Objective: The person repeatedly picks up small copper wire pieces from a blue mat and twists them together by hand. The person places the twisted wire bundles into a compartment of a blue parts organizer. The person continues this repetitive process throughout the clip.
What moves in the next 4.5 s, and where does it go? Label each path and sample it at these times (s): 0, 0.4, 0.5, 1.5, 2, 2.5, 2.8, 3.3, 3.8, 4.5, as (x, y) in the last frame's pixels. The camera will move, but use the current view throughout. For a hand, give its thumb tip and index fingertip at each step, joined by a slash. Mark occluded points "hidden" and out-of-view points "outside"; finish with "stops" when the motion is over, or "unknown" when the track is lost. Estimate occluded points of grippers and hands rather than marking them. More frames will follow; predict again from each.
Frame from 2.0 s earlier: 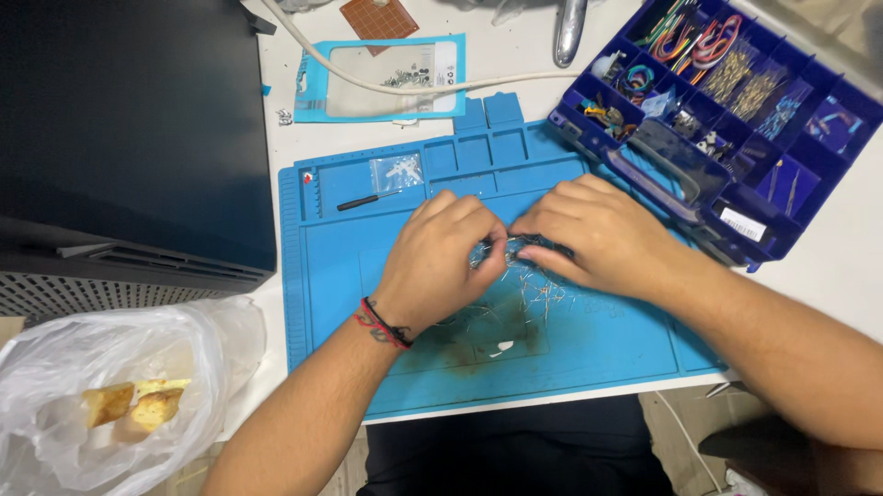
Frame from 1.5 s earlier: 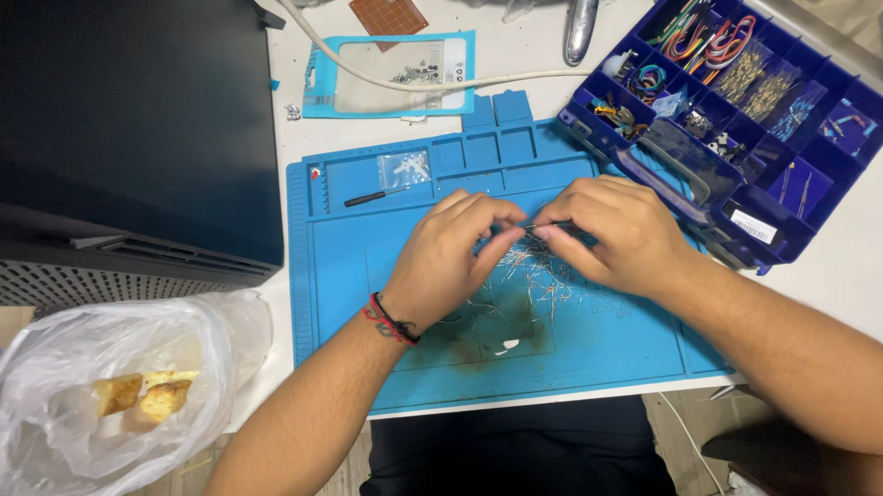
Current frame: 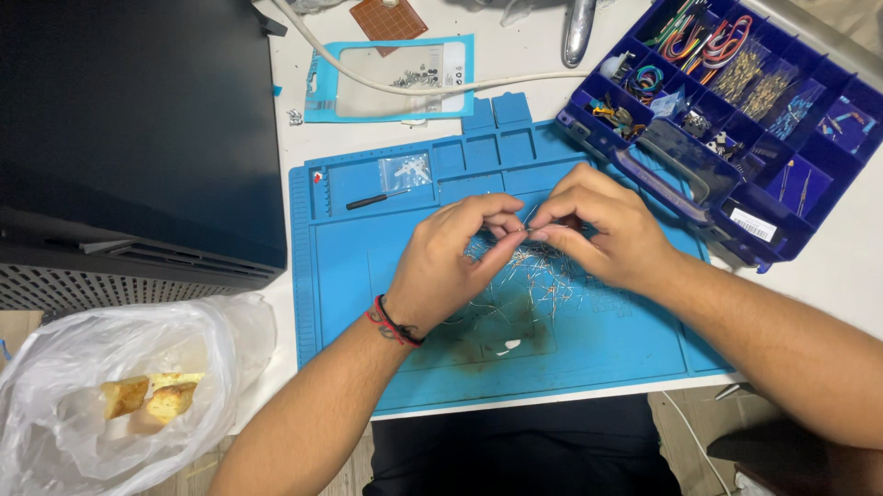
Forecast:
left hand: (519, 231)/(522, 207) (517, 233)/(523, 216) (515, 231)/(521, 214) (520, 231)/(523, 201) (515, 236)/(531, 197) (522, 235)/(528, 228) (520, 234)/(523, 232) (516, 232)/(521, 226) (519, 233)/(525, 221) (529, 239)/(531, 231)
right hand: (534, 228)/(532, 222) (534, 227)/(532, 224) (534, 227)/(535, 224) (532, 227)/(531, 224) (533, 227)/(531, 227) (536, 224)/(536, 224) (537, 226)/(537, 224) (541, 220)/(541, 215) (532, 222)/(532, 220) (549, 218)/(550, 219)

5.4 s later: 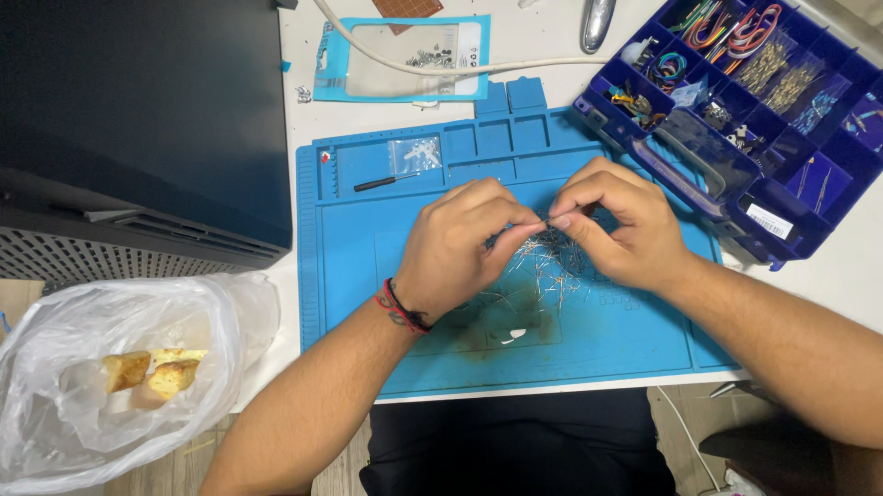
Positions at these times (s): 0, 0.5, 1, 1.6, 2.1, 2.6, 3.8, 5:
left hand: (536, 220)/(532, 224) (533, 218)/(535, 216) (536, 220)/(541, 213) (533, 217)/(540, 215) (531, 214)/(526, 205) (519, 209)/(519, 210) (492, 226)/(517, 205) (512, 217)/(513, 214)
right hand: (551, 211)/(553, 214) (553, 209)/(554, 199) (554, 211)/(562, 192) (557, 206)/(557, 206) (848, 31)/(855, 13) (839, 36)/(823, 8) (715, 118)/(660, 126) (538, 218)/(535, 215)

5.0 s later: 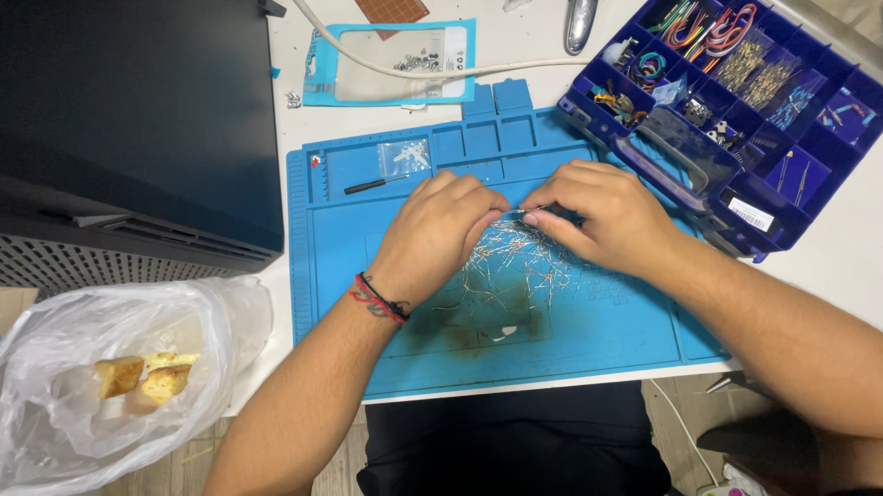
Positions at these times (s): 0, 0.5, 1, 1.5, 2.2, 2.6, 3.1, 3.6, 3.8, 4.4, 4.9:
small thin wire piece: (517, 211) (536, 198) (527, 215) (527, 214) (531, 206) (526, 213) (534, 209) (526, 206) (523, 206) (547, 203) hidden
left hand: (500, 213)/(501, 210) (482, 187)/(490, 181) (518, 222)/(521, 215) (520, 218)/(518, 211) (519, 214)/(521, 204) (523, 220)/(511, 202) (523, 216)/(517, 201) (517, 210)/(515, 192) (517, 210)/(519, 194) (528, 214)/(529, 171) (515, 208)/(509, 179)
right hand: (526, 213)/(523, 211) (536, 198)/(534, 199) (527, 215)/(533, 219) (528, 207)/(527, 210) (536, 204)/(540, 198) (531, 207)/(527, 205) (540, 201)/(539, 201) (533, 201)/(533, 201) (529, 203)/(529, 201) (548, 197)/(552, 199) (838, 61)/(841, 29)

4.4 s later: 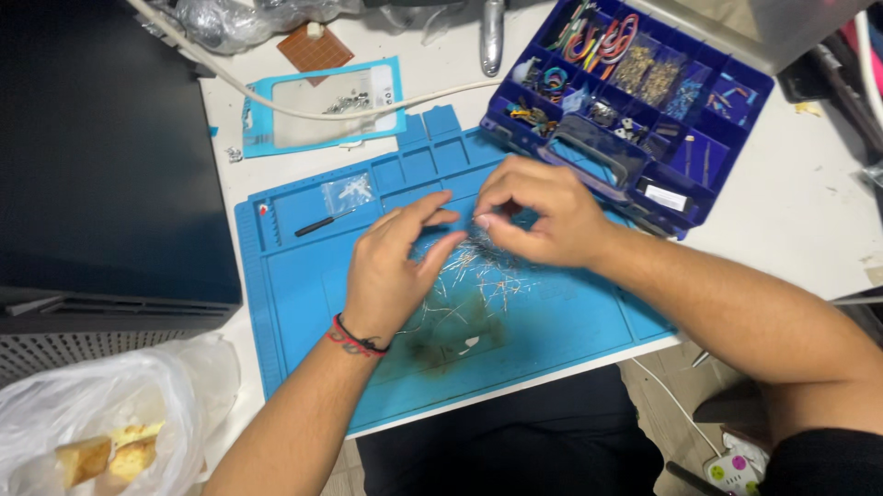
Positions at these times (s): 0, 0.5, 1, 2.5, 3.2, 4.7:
left hand: (461, 233)/(452, 195) (448, 230)/(437, 204) (440, 226)/(432, 201) (397, 255)/(403, 260) (442, 244)/(444, 229) (448, 239)/(451, 241)
right hand: (472, 216)/(477, 216) (701, 60)/(696, 34) (680, 52)/(690, 30) (469, 236)/(452, 229) (454, 244)/(460, 241) (459, 235)/(461, 231)

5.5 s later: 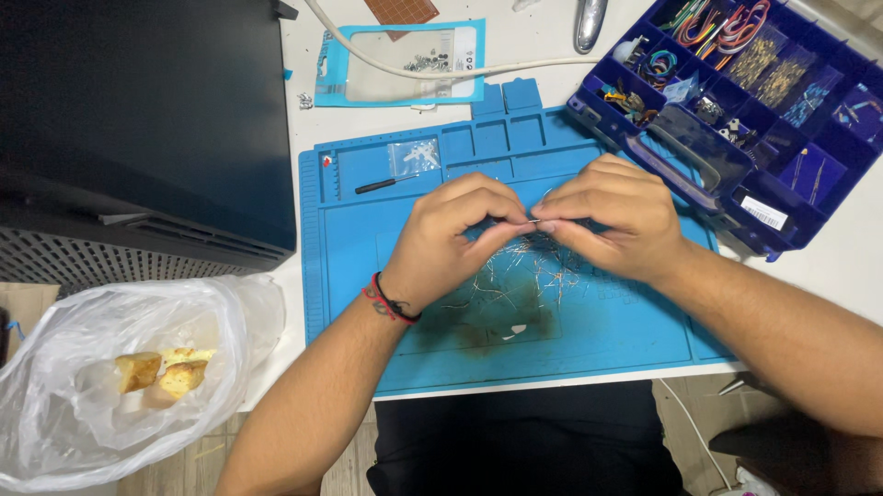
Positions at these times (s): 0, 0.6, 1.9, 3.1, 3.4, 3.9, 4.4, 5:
small thin wire piece: hidden hidden hidden hidden hidden hidden (511, 235) (529, 223)
left hand: (530, 222)/(526, 224) (533, 224)/(537, 223) (538, 239)/(533, 239) (491, 229)/(481, 221) (464, 245)/(463, 236) (466, 240)/(455, 255) (498, 234)/(489, 243) (514, 229)/(520, 219)
right hand: (537, 215)/(534, 218) (539, 219)/(537, 221) (540, 232)/(544, 238) (824, 23)/(839, 11) (723, 68)/(738, 32) (537, 215)/(544, 206) (521, 238)/(516, 226) (537, 219)/(537, 222)

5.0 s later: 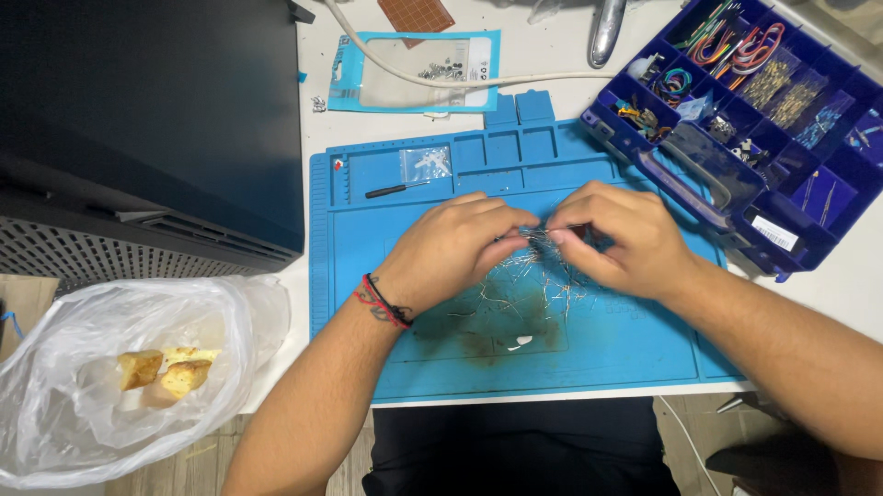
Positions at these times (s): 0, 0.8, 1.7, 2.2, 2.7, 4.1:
small thin wire piece: (539, 233) (550, 229) (543, 239) (576, 192) (548, 218) hidden
left hand: (524, 238)/(531, 228) (541, 232)/(546, 223) (537, 244)/(539, 243) (526, 230)/(529, 231) (537, 226)/(542, 221) (527, 214)/(525, 196)
right hand: (548, 229)/(547, 232) (556, 222)/(556, 220) (546, 228)/(543, 232) (585, 188)/(583, 182) (553, 213)/(549, 204) (854, 53)/(882, 18)

